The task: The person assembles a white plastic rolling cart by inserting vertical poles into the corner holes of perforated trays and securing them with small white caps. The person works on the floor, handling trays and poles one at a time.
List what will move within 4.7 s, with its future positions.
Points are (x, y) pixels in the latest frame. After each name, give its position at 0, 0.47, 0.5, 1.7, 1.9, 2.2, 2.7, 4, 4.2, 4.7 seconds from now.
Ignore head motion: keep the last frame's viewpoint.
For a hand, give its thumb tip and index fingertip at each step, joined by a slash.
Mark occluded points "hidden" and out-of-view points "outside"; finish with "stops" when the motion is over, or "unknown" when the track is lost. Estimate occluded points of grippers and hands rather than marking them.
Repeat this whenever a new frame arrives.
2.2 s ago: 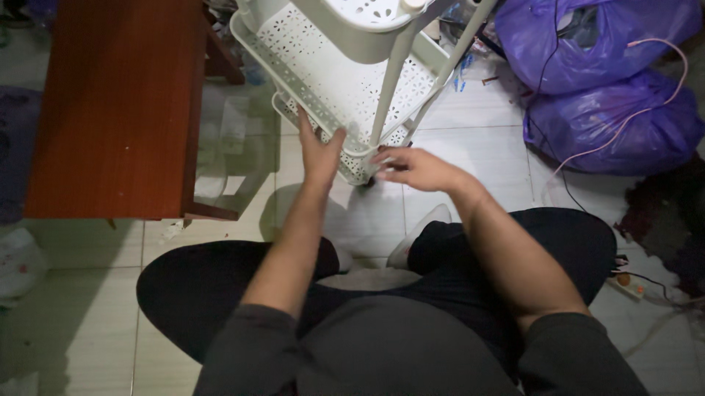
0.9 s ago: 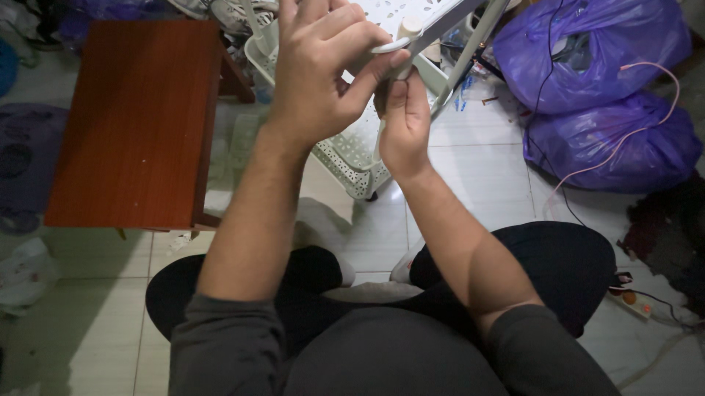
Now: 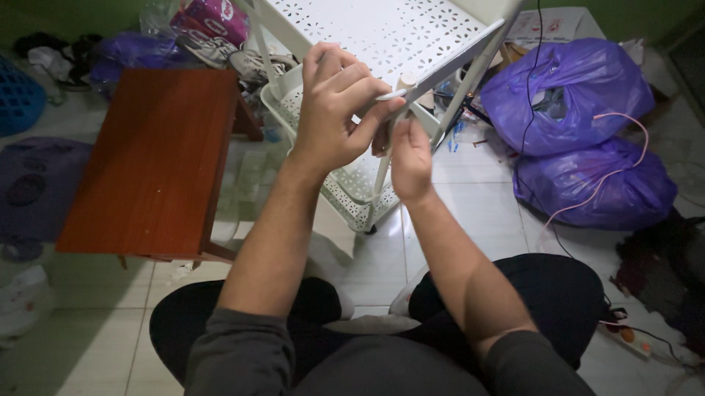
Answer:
white plastic rolling cart: (363, 154) (363, 156) (363, 156) (363, 156) (363, 156) (361, 156) (359, 155) (349, 132) (350, 129) (361, 135)
white perforated tray with handle: (380, 27) (383, 31) (383, 31) (391, 45) (391, 47) (391, 48) (398, 54) (367, 63) (368, 62) (374, 58)
left hand: (399, 103)/(384, 97) (400, 100)/(385, 93) (400, 99)/(385, 92) (403, 93)/(386, 86) (404, 91)/(387, 84) (401, 93)/(386, 86) (398, 89)/(385, 82) (350, 186)/(307, 158) (350, 189)/(311, 155) (309, 173)/(298, 136)
right hand: (408, 123)/(384, 114) (404, 122)/(386, 120) (403, 122)/(385, 122) (406, 122)/(388, 121) (405, 119)/(389, 118) (411, 116)/(388, 118) (401, 125)/(387, 134) (437, 130)/(432, 120) (436, 133)/(430, 127) (419, 172)/(419, 169)

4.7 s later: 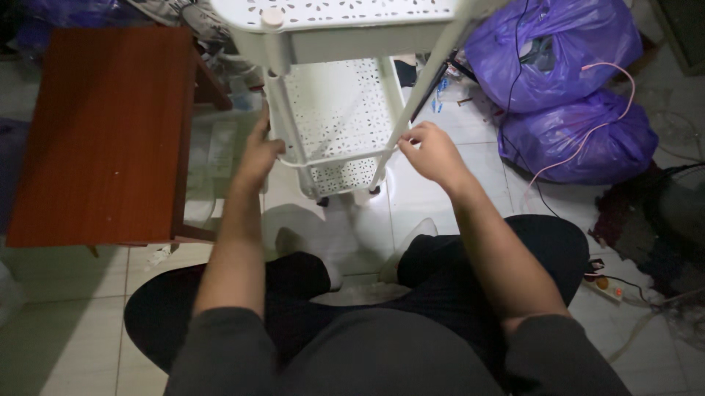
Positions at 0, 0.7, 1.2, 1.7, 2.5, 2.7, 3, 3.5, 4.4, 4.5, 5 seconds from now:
white plastic rolling cart: (336, 105) (341, 127) (364, 131) (369, 135) (371, 137) (370, 137) (370, 136) (369, 135) (360, 134) stops
white perforated tray with handle: (347, 13) (387, 30) (298, 31) (305, 32) (308, 31) (307, 30) (308, 32) (302, 36) (286, 39) (264, 35) (264, 35)
left hand: (281, 148)/(267, 107) (337, 80)/(337, 47) (457, 41)/(455, 42) (470, 39)/(442, 34) (466, 36)/(447, 25) (464, 39)/(441, 34) (469, 40)/(446, 28) (451, 31)/(437, 29) (458, 20)/(434, 17) (395, 13)/(388, 29) (265, 138)/(251, 135)
right hand: (400, 143)/(400, 140) (456, 83)/(427, 64) (442, 77)/(426, 61) (431, 76)/(425, 57) (441, 77)/(431, 60) (453, 77)/(433, 57) (441, 73)/(430, 74) (430, 73)/(428, 59) (434, 75)/(425, 55) (460, 86)/(441, 65) (421, 126)/(422, 114)

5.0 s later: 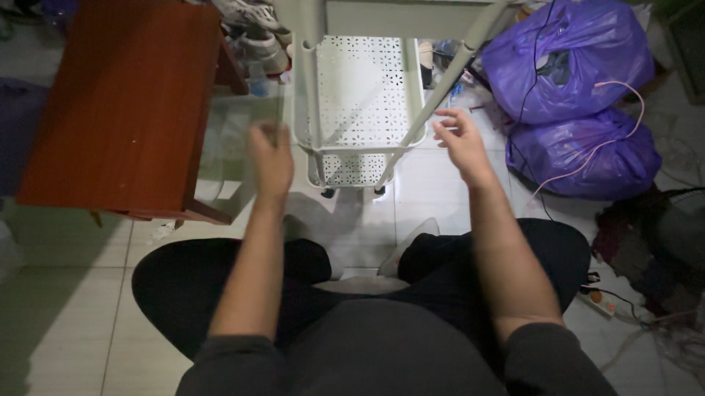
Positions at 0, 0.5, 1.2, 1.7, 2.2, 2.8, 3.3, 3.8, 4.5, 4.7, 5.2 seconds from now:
white plastic rolling cart: (358, 93) (351, 95) (332, 103) (323, 109) (349, 74) (344, 78) (343, 76) (340, 82) (373, 116) (379, 112) (378, 106)
white perforated tray with handle: (391, 13) (386, 4) (404, 22) (407, 32) hidden hidden hidden (455, 33) (405, 36) (434, 34) (439, 30)
left hand: (285, 123)/(271, 119) (299, 139)/(291, 133) (318, 160)/(305, 152) (386, 165)/(394, 153) (324, 137)/(339, 125) (279, 117)/(296, 109) (370, 156)/(380, 133) (384, 146)/(380, 136) (320, 132)/(317, 119) (314, 120)/(317, 110) (270, 69)/(239, 44)
right hand: (436, 127)/(438, 115) (412, 138)/(407, 137) (371, 158)/(367, 147) (426, 98)/(425, 79) (415, 109)/(410, 91) (386, 165)/(378, 141) (448, 111)/(445, 86) (433, 109)/(424, 108) (374, 160)/(385, 157) (360, 162)/(369, 157) (349, 150)/(354, 125)

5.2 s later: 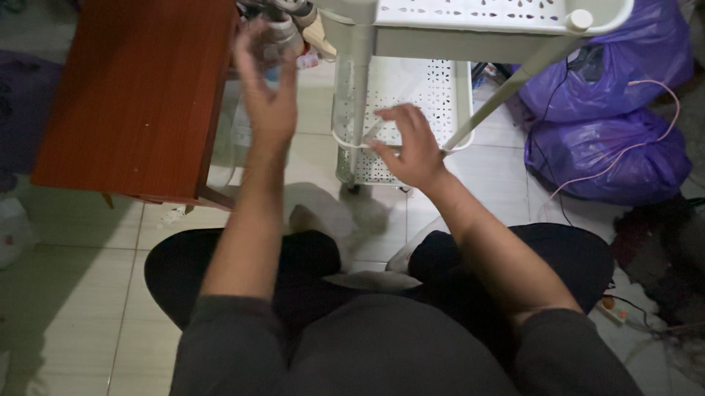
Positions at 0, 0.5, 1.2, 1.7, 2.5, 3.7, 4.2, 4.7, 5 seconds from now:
white plastic rolling cart: (405, 97) (419, 105) (415, 108) (420, 108) (416, 105) (411, 112) (408, 110) (422, 118) (422, 118)
white perforated tray with handle: (479, 17) (478, 10) outside outside outside (488, 6) (486, 4) (501, 16) (510, 24)
left hand: (294, 53)/(262, 25) (369, 33)/(366, 6) (367, 34)/outside (372, 28)/outside (369, 24)/outside (373, 20)/outside (372, 13)/(367, 3) unknown
right hand: (372, 143)/(379, 116) (381, 66)/(358, 55) (370, 68)/(355, 74) (372, 62)/(357, 64) (381, 57)/(357, 52) (373, 67)/(356, 56) (371, 70)/(352, 60) (408, 118)/(423, 98) (524, 92)/(530, 84)

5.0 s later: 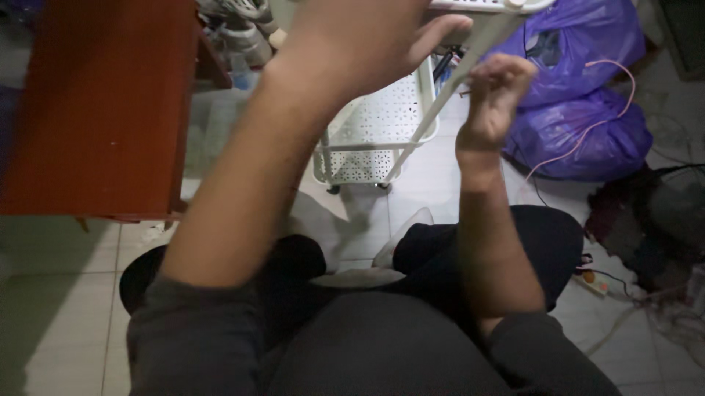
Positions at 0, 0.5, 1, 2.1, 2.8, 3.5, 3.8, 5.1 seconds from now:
white plastic rolling cart: (380, 108) (394, 113) (395, 116) (391, 114) (386, 114) (361, 68) stops
white perforated tray with handle: (457, 6) (451, 16) (456, 17) (449, 19) (462, 22) (436, 2) outside outside
left hand: (458, 24)/(428, 10) (464, 24)/(444, 13) (470, 25)/(454, 13) (467, 28)/(452, 11) (468, 20)/(447, 9) (456, 17)/outside outside outside
right hand: (483, 74)/(489, 67) (478, 69)/(459, 57) (467, 68)/(467, 46) (484, 64)/(457, 62) (466, 66)/(462, 52) (495, 62)/(468, 51) outside outside

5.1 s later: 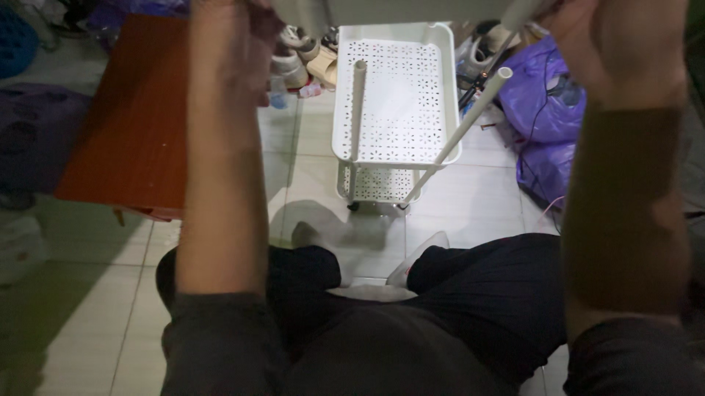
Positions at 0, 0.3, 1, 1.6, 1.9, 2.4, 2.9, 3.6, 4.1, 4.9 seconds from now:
white plastic rolling cart: (394, 101) (394, 101) (394, 101) (394, 101) (394, 101) (394, 101) (394, 101) (394, 101) (388, 129) (390, 132)
white perforated tray with handle: (413, 7) (259, 25) (157, 119) (148, 138) (143, 138) (132, 134) (124, 129) (110, 111) (149, 112) (149, 112)
left hand: outside (47, 25)/outside (138, 202)/(126, 183) (149, 206)/(140, 194) (119, 212)/(102, 197) (202, 196)/(194, 177) (205, 182)/(195, 164) (226, 150)/(214, 130) (347, 173)/(341, 150) (347, 187)/(345, 170)

